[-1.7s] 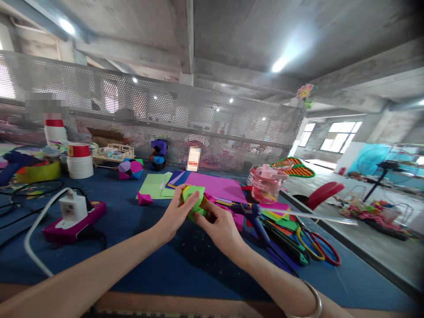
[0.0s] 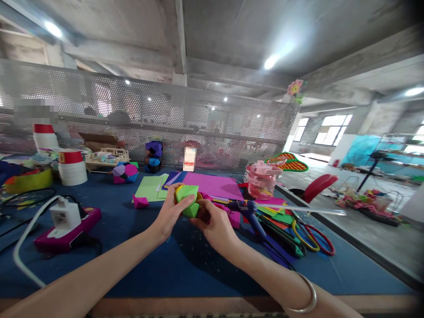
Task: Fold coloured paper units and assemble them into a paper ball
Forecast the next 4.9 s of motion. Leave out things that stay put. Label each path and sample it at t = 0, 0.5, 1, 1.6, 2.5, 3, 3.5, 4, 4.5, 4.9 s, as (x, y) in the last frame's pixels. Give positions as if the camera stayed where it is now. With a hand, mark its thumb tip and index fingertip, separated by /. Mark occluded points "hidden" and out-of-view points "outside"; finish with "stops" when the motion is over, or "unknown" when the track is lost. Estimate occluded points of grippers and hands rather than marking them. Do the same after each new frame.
partly assembled multicoloured paper ball: (188, 201) (181, 189) (184, 191) (174, 187) (178, 197) (182, 204) stops
red folded paper unit: hidden (210, 217) (212, 215) (214, 214) (201, 198) (198, 201) (197, 202) (195, 201) (193, 204) (191, 208)
left hand: (195, 194)/(186, 186) (174, 180)/(180, 174) (173, 176)/(184, 178) (166, 173)/(177, 178) (180, 184)/(185, 189) (186, 192)/(191, 193) (187, 190)/(190, 193) (185, 190)/(189, 192) (188, 191)/(188, 190) (192, 192)/(189, 191)
right hand: (192, 220)/(193, 206) (206, 198)/(206, 194) (206, 198)/(201, 199) (213, 211)/(208, 207) (209, 194)/(203, 192) (206, 196)/(201, 196) (205, 197)/(203, 199) (203, 198)/(203, 199) (200, 201)/(201, 204) (197, 204)/(199, 206)

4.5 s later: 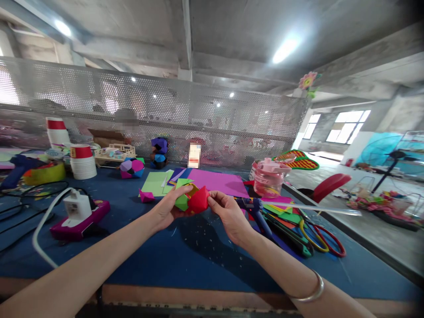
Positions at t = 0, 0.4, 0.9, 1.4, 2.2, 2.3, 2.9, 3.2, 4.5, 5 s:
red folded paper unit: (198, 200) (196, 203) (195, 202) (192, 203) (191, 203) (191, 202) (189, 205) (189, 205) (192, 203) (196, 197)
left hand: (194, 186)/(193, 186) (197, 188)/(195, 187) (193, 181)/(195, 186) (191, 186)/(193, 186) (191, 184)/(194, 181) (190, 182)/(194, 180) (191, 184)/(195, 181) (189, 180)/(195, 181) (190, 181)/(194, 184) (181, 174)/(188, 183)
right hand: (205, 197)/(206, 200) (203, 199)/(204, 202) (204, 198)/(200, 195) (201, 202)/(202, 195) (196, 210)/(193, 193) (196, 210)/(194, 192) (195, 211)/(189, 195) (196, 211)/(191, 195) (195, 208)/(199, 193) (199, 206)/(203, 187)

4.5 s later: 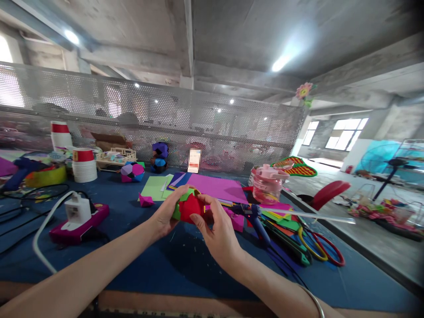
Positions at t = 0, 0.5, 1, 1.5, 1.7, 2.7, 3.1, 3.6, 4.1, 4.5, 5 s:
partly assembled multicoloured paper ball: (185, 201) (181, 198) (180, 198) (180, 199) (181, 199) (183, 200) (183, 197) (145, 164) (152, 169) (166, 185) (178, 195)
red folded paper unit: (191, 208) (195, 203) (195, 202) (192, 203) (191, 205) (189, 208) (185, 207) (141, 173) (148, 178) (163, 196) (177, 208)
magenta folded paper unit: (146, 201) (146, 201) (146, 201) (146, 201) (146, 201) (146, 201) (146, 201) (146, 201) (145, 201) (202, 184) (194, 204)
left hand: (189, 186)/(194, 189) (181, 179)/(187, 188) (176, 178)/(185, 186) (178, 180)/(186, 188) (180, 181)/(185, 188) (182, 184)/(189, 190) (184, 179)/(191, 182) (128, 145)/(153, 147) (136, 150)/(155, 151) (160, 162)/(173, 168) (181, 179)/(185, 175)
right hand: (194, 213)/(198, 199) (198, 212)/(202, 192) (196, 211)/(201, 194) (194, 212)/(199, 196) (192, 213)/(197, 195) (189, 217)/(191, 197) (187, 219)/(193, 193) (197, 211)/(190, 206) (140, 203)/(144, 201) (207, 181)/(203, 179) (199, 191)/(199, 193)

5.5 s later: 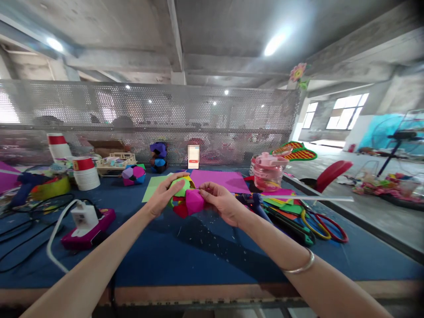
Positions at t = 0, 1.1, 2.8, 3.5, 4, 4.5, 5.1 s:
partly assembled multicoloured paper ball: (182, 195) (187, 200) (193, 192) stops
red folded paper unit: (181, 209) (187, 216) (203, 191) stops
magenta folded paper unit: (194, 201) (195, 200) (190, 188) (189, 188) (190, 189) (191, 191) (191, 187)
left hand: (184, 180)/(189, 175) (191, 186)/(196, 184) (196, 193)/(195, 172) (195, 193)/(196, 181) (196, 193)/(196, 181) (197, 196)/(200, 184) (187, 184)/(194, 173)

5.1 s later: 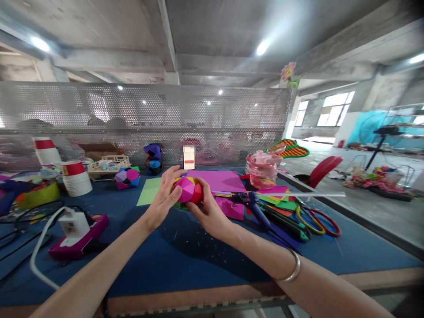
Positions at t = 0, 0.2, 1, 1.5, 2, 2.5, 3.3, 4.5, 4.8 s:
partly assembled multicoloured paper ball: (187, 193) (185, 190) (180, 189) (175, 187) (178, 188) (176, 188) (178, 192) (180, 200) (179, 199)
red folded paper unit: (198, 193) (198, 192) (196, 187) (195, 188) (194, 190) (192, 191) (193, 195) (195, 210) (196, 209)
magenta folded paper unit: (185, 189) (184, 188) (188, 201) (182, 195) (182, 195) (180, 195) (180, 202) (177, 215) (178, 216)
magenta folded paper unit: hidden hidden hidden (205, 196) (203, 199) (203, 215) (208, 186) hidden hidden
left hand: (181, 186)/(188, 174) (165, 172)/(170, 166) (181, 198)/(180, 169) (176, 191)/(173, 167) (177, 187)/(177, 171) (176, 186)/(177, 171) (174, 193)/(178, 171) (173, 211)/(185, 179) (177, 210)/(186, 175)
right hand: (188, 203)/(194, 179) (189, 202)/(195, 177) (200, 201)/(199, 175) (212, 190)/(208, 186) (206, 199)/(200, 197) (201, 223)/(200, 209) (205, 192)/(205, 189) (191, 196)/(188, 185) (191, 195)/(189, 185)

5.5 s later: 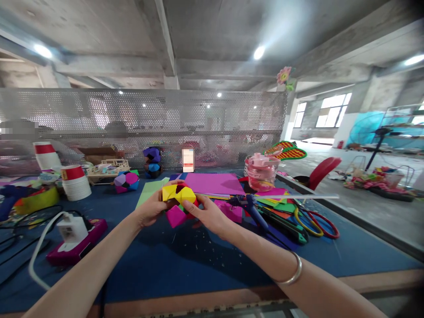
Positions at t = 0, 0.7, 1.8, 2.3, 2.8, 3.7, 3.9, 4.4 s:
red folded paper unit: (191, 213) (194, 203) (189, 204) (189, 205) (191, 204) (194, 206) (193, 199) hidden
magenta folded paper unit: (176, 216) (178, 218) (172, 219) (172, 219) (176, 217) (183, 208) (181, 204) (182, 208)
magenta folded paper unit: (226, 208) (226, 208) (226, 208) (226, 208) (226, 208) (226, 208) (215, 202) (191, 189)
left hand: (182, 202)/(184, 183) (173, 199)/(194, 189) (164, 198)/(181, 184) (165, 198)/(180, 185) (173, 198)/(180, 180) (181, 195)/(180, 178) (180, 193)/(178, 179) (183, 200)/(178, 179)
right hand: (182, 201)/(181, 200) (181, 205)/(184, 200) (181, 207)/(183, 201) (180, 208)/(183, 205) (185, 205)/(181, 201) (190, 198)/(186, 194) (196, 187)/(196, 184) (194, 190)/(196, 179)

